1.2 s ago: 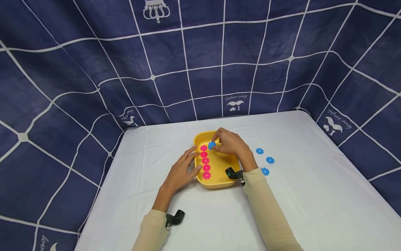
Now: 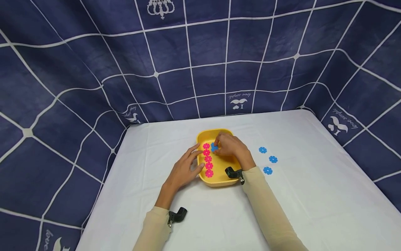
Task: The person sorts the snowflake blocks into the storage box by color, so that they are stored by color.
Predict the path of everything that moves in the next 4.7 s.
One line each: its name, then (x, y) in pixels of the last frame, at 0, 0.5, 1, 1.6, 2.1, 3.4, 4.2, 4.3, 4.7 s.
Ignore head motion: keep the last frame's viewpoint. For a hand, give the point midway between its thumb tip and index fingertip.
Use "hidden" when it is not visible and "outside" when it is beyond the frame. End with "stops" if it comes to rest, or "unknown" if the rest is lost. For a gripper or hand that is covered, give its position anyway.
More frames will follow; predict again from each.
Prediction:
right hand: (213, 151) (213, 153) (214, 154) (214, 155) (213, 154) (214, 142) (238, 133) (240, 133) (251, 132)

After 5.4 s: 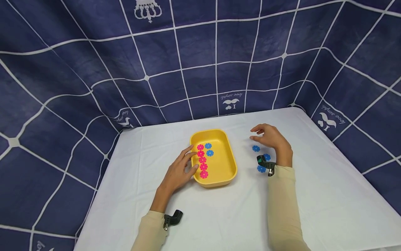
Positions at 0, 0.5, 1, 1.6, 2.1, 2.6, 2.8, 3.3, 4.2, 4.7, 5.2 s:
blue snowflake block: (256, 148) (256, 148) (255, 147) (254, 144) (253, 140) (250, 133) (249, 132) (235, 132) (209, 139) (207, 144) (206, 148)
right hand: (251, 135) (254, 145) (255, 149) (255, 146) (255, 142) (250, 134) (250, 133) (236, 133) (210, 141) (207, 146) (206, 150)

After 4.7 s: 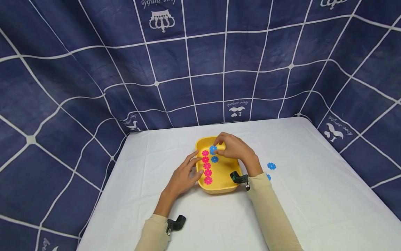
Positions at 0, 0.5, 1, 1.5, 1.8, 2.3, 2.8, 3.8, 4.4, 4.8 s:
blue snowflake block: (213, 149) (213, 153) (212, 159) (214, 165) stops
right hand: (213, 151) (212, 155) (211, 162) (213, 167) (213, 168) (214, 167) (211, 165) (212, 154) (224, 149) (241, 146)

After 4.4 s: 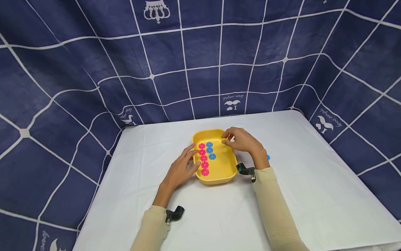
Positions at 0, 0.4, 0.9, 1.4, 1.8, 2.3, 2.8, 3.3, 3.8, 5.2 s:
blue snowflake block: (268, 158) (268, 158) (268, 158) (268, 158) (268, 158) (268, 158) (266, 154) (264, 153) (263, 151) (264, 136)
right hand: (221, 142) (237, 138) (256, 136) (266, 138) (267, 144) (267, 154) (267, 157) (265, 155) (263, 152) (264, 137)

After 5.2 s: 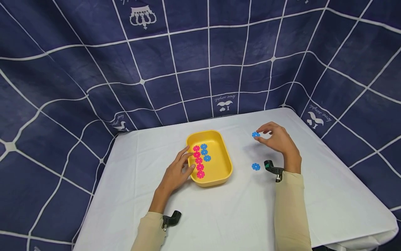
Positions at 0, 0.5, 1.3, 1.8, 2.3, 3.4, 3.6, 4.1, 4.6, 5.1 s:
blue snowflake block: (256, 135) (246, 136) (226, 141) (215, 146) (208, 151) (203, 161) (205, 163) stops
right hand: (256, 136) (247, 136) (225, 143) (214, 149) (205, 153) (201, 165) (202, 166) (205, 168) (205, 168) (201, 165)

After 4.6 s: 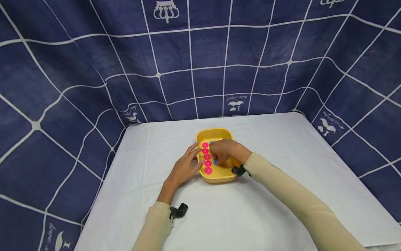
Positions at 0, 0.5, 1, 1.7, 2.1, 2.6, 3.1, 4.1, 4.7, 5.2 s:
blue snowflake block: (266, 167) (266, 167) (266, 167) (266, 167) (266, 167) (266, 167) (266, 167) (265, 166) (265, 164) (258, 157)
right hand: (215, 165) (211, 161) (210, 155) (219, 149) (225, 151) (242, 149) (258, 156) (265, 170) (265, 166) (257, 160)

